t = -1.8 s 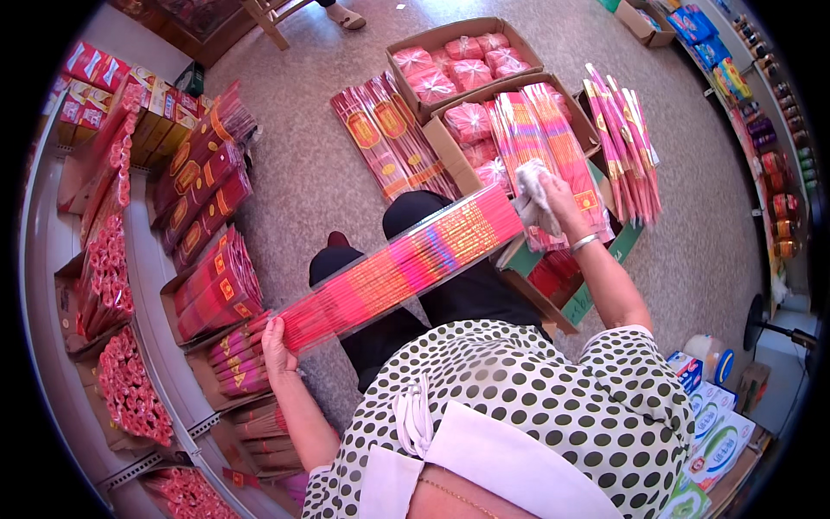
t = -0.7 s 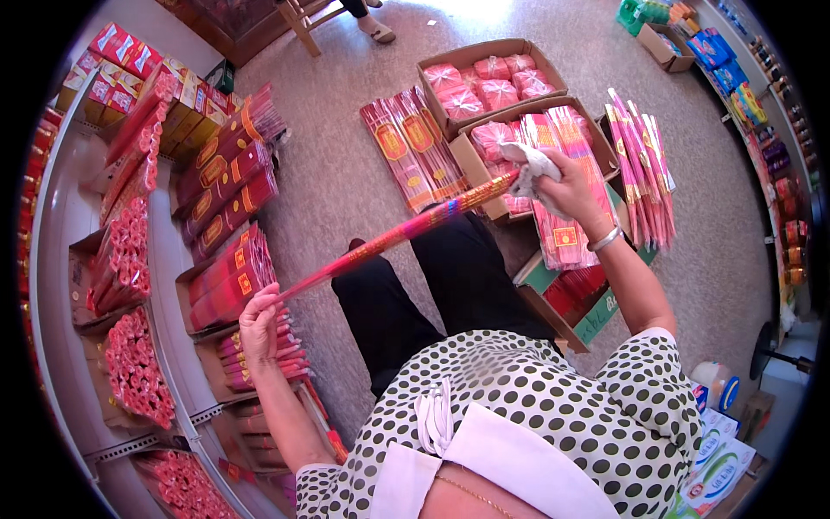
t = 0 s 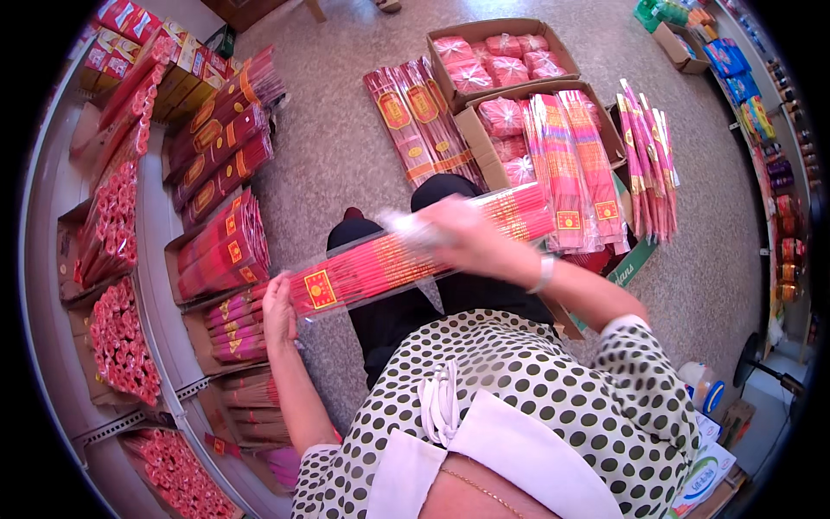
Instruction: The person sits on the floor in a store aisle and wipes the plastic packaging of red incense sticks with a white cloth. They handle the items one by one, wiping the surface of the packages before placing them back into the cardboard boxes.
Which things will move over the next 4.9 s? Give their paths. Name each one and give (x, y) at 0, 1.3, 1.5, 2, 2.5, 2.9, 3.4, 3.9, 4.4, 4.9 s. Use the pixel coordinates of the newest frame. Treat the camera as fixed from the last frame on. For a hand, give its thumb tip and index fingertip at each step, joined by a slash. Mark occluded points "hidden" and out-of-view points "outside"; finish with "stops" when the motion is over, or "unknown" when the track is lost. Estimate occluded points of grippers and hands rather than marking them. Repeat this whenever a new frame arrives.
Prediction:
white cloth: (410, 231) (560, 249) (560, 252) (550, 253) (546, 248) stops
wide flat pack of red incense sticks: (418, 253) (435, 247) (432, 247) (427, 245) stops
left hand: (285, 279)/(289, 273) (303, 261)/(289, 248) (395, 262)/(388, 236) (432, 279)/(429, 237) (437, 286)/(436, 239) (437, 281)/(439, 240) (440, 272)/(430, 225) stops
right hand: (435, 249)/(427, 221) (547, 221)/(539, 220) (544, 230)/(535, 225) (535, 220)/(526, 221) (535, 211)/(525, 210) (532, 207)/(523, 208) (531, 200)/(521, 204) (529, 194)/(516, 200) stops

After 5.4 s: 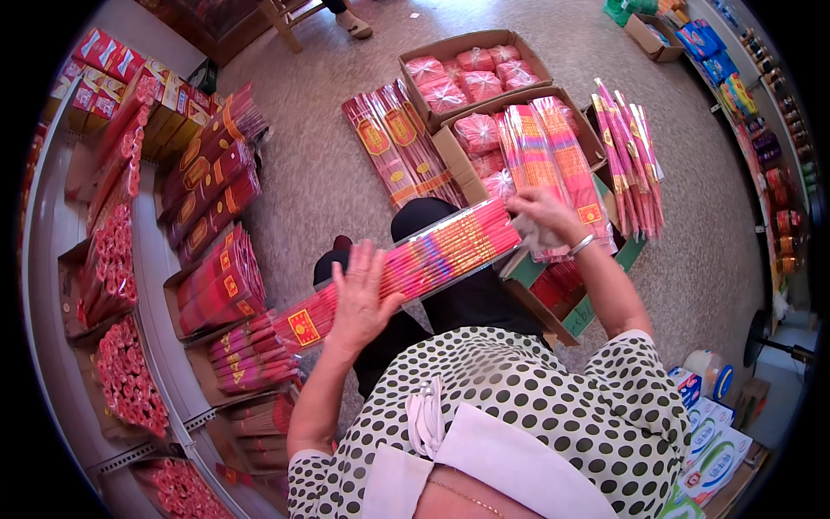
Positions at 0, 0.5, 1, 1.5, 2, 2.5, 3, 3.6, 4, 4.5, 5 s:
white cloth: (534, 234) (367, 268) (466, 225) (348, 282) (387, 267) (528, 227) (511, 181) (365, 214) (488, 99) (374, 276) (390, 265)
wide flat pack of red incense sticks: (402, 270) (407, 266) (395, 278) (394, 271) (404, 273) (407, 273) (419, 235) (446, 152) (409, 158) (345, 121) (344, 207)
left hand: (400, 297)/(381, 253) (276, 307)/(268, 304) (287, 304)/(292, 310) (267, 310)/(288, 302) (281, 315)/(287, 309) (283, 316)/(277, 305) (324, 313)/(313, 318) (377, 287)/(375, 304) (358, 299)/(354, 318) (330, 289)/(336, 301) (385, 326)/(390, 308)
right hand: (514, 198)/(512, 205) (326, 314)/(324, 297) (457, 244)/(452, 213) (342, 317)/(320, 291) (381, 300)/(362, 269) (527, 199)/(513, 202) (488, 167)/(469, 155) (416, 179)/(388, 181) (466, 28)/(401, 37) (361, 270)/(350, 257) (378, 265)/(370, 256)

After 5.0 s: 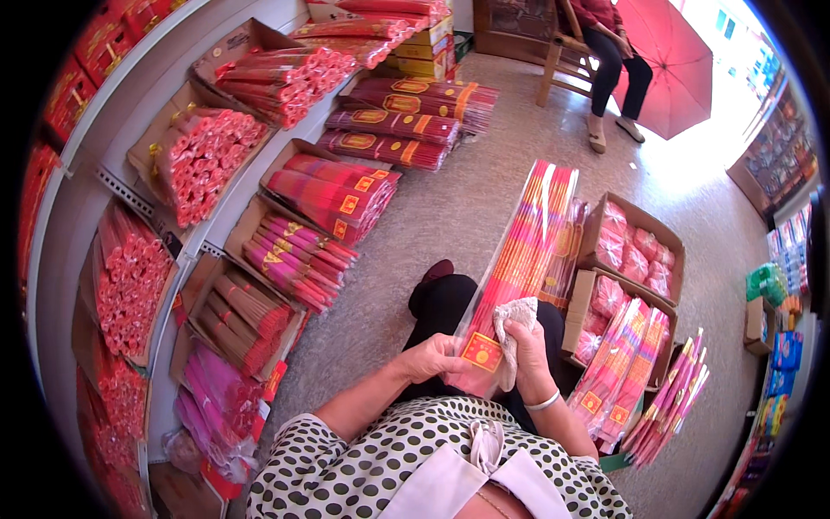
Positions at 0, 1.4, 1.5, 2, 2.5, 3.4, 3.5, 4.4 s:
white cloth: (512, 331) (522, 335) (523, 335) (521, 332) (520, 332) (607, 407) (603, 417) (608, 463)
wide flat pack of red incense sticks: (521, 266) (326, 180) (323, 188) (322, 192) (334, 196) stops
left hand: (469, 364)/(481, 355) (360, 193)/(362, 194) (361, 191)/(363, 191) (374, 228)/(363, 210) (365, 238)/(354, 220) (305, 146)/(343, 122) (296, 131)/(340, 100) (483, 267)/(499, 276)
right hand: (506, 323)/(505, 312) (539, 326)/(539, 317) (538, 327)/(539, 318) (536, 323)/(537, 317) (534, 323)/(534, 316) (638, 400)/(629, 392) (636, 412)/(628, 405) (632, 457)/(631, 456)

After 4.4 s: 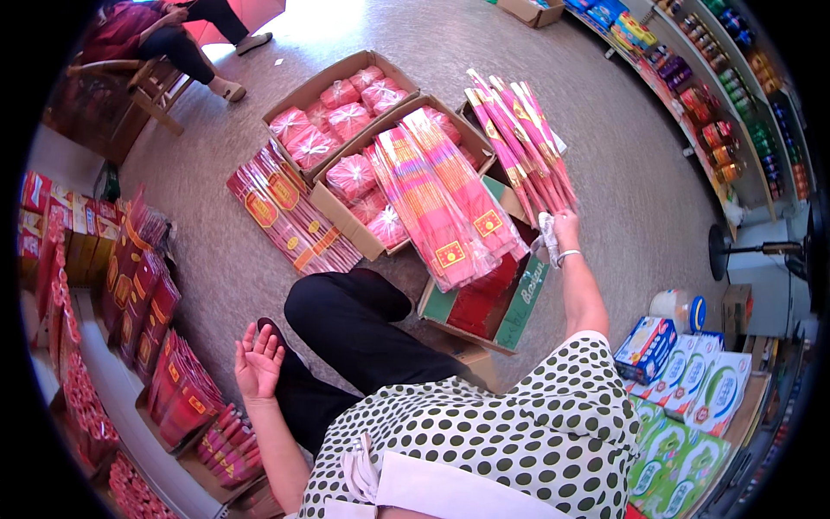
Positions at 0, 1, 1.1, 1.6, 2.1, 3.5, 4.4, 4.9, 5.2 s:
white cloth: (546, 241) (531, 195) (517, 195) (376, 350) (285, 336) (307, 365) (301, 299) (314, 227) (287, 312)
slim pink and gold incense bundle: hidden (504, 125) (500, 125) (301, 183) (282, 293) (328, 332) (286, 251) (301, 293) (276, 298)
left hand: (237, 341)/(253, 324) (240, 345)/(255, 332) (240, 342)/(253, 328) (363, 286)/(356, 268) (301, 401)/(299, 391) (290, 425)/(280, 422) (295, 381)/(296, 378) (306, 416)/(315, 415) (285, 416)/(309, 412)
right hand: (556, 214)/(554, 212) (524, 162)/(524, 168) (512, 161)/(513, 167) (363, 314)/(349, 312) (283, 325)/(272, 302) (295, 405)/(294, 394) (287, 259)/(277, 265) (321, 181)/(312, 180) (268, 277)/(259, 275)

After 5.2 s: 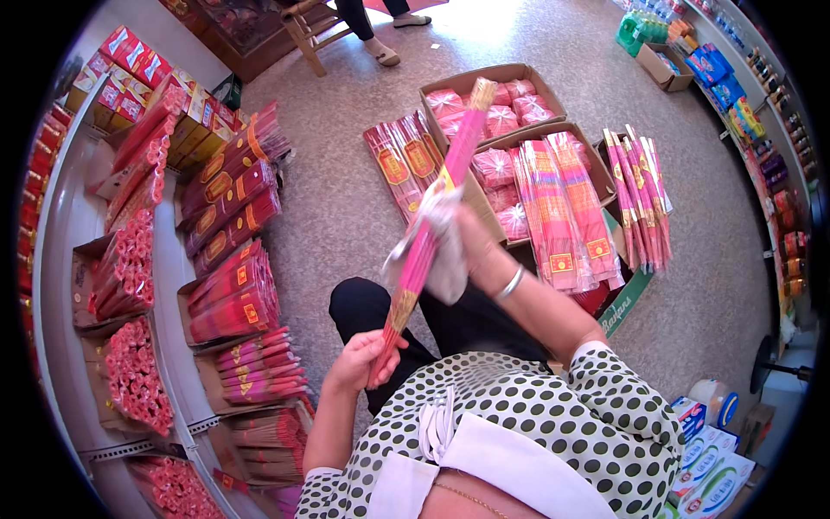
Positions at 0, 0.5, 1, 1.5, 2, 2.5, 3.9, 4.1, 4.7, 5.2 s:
white cloth: (434, 244) (422, 277) (439, 230) (487, 163) (407, 288) (483, 161) (406, 327) (423, 347) (413, 241) (432, 218)
slim pink and gold incense bundle: (432, 227) (443, 206) (437, 211) (432, 248) (431, 196) (440, 244) (264, 223) (250, 216) (395, 211) (394, 210)
left hand: (380, 339)/(403, 345) (397, 335)/(388, 325) (382, 344)/(384, 339) (362, 369)/(367, 369) (378, 323)/(389, 329) (382, 367)/(389, 369) (329, 277)/(329, 254) (290, 258)/(293, 238) (404, 284)/(388, 260) (401, 285)/(390, 266)
right hand: (435, 206)/(421, 203) (421, 238)/(420, 226) (444, 191)/(435, 183) (503, 131)/(492, 128) (400, 259)/(395, 249) (505, 127)/(492, 124) (388, 332)/(374, 318) (407, 350)/(398, 342) (424, 195)/(380, 199) (445, 179)/(399, 189)

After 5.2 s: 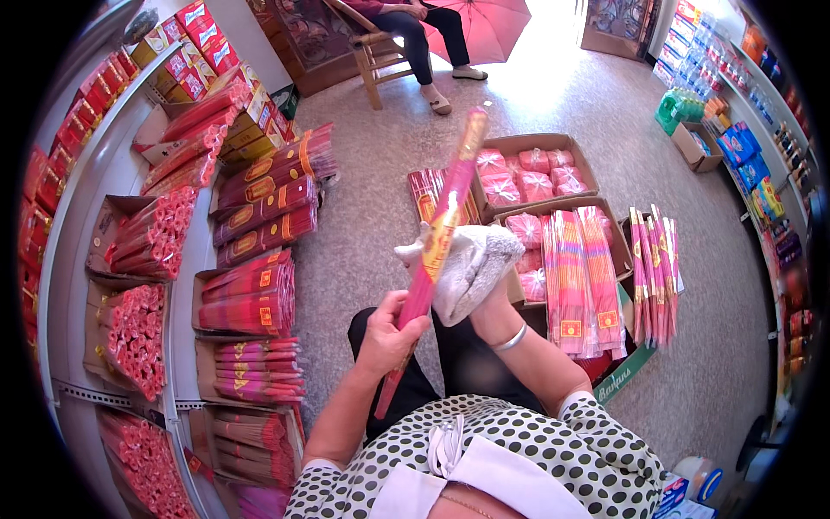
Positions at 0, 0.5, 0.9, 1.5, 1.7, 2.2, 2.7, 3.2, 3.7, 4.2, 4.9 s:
white cloth: (467, 266) (436, 328) (459, 273) (483, 253) (523, 226) (475, 259) (426, 310) (482, 255) (503, 230) (440, 294) (453, 283)
slim pink and gold incense bundle: (434, 253) (459, 258) (490, 256) (469, 283) (467, 299) (453, 293) (467, 273) (458, 293) (453, 296) (460, 274) (461, 278)
left hand: (428, 320)/(420, 302) (433, 323)/(426, 297) (420, 358)/(404, 314) (389, 376)/(391, 370) (375, 388)/(376, 381) (369, 383)/(373, 386) (393, 365)/(391, 362) (372, 379)/(380, 386) (367, 391)/(375, 386) (396, 383)/(402, 369) (389, 378)/(394, 377)
right hand: (484, 235)/(443, 236) (434, 303)/(421, 298) (476, 265)/(474, 252) (502, 241)/(499, 232) (543, 217)/(537, 211) (493, 244)/(490, 234) (435, 300)/(430, 291) (501, 241)/(496, 234) (522, 217)/(515, 212) (445, 281)/(443, 272) (463, 268)/(459, 263)

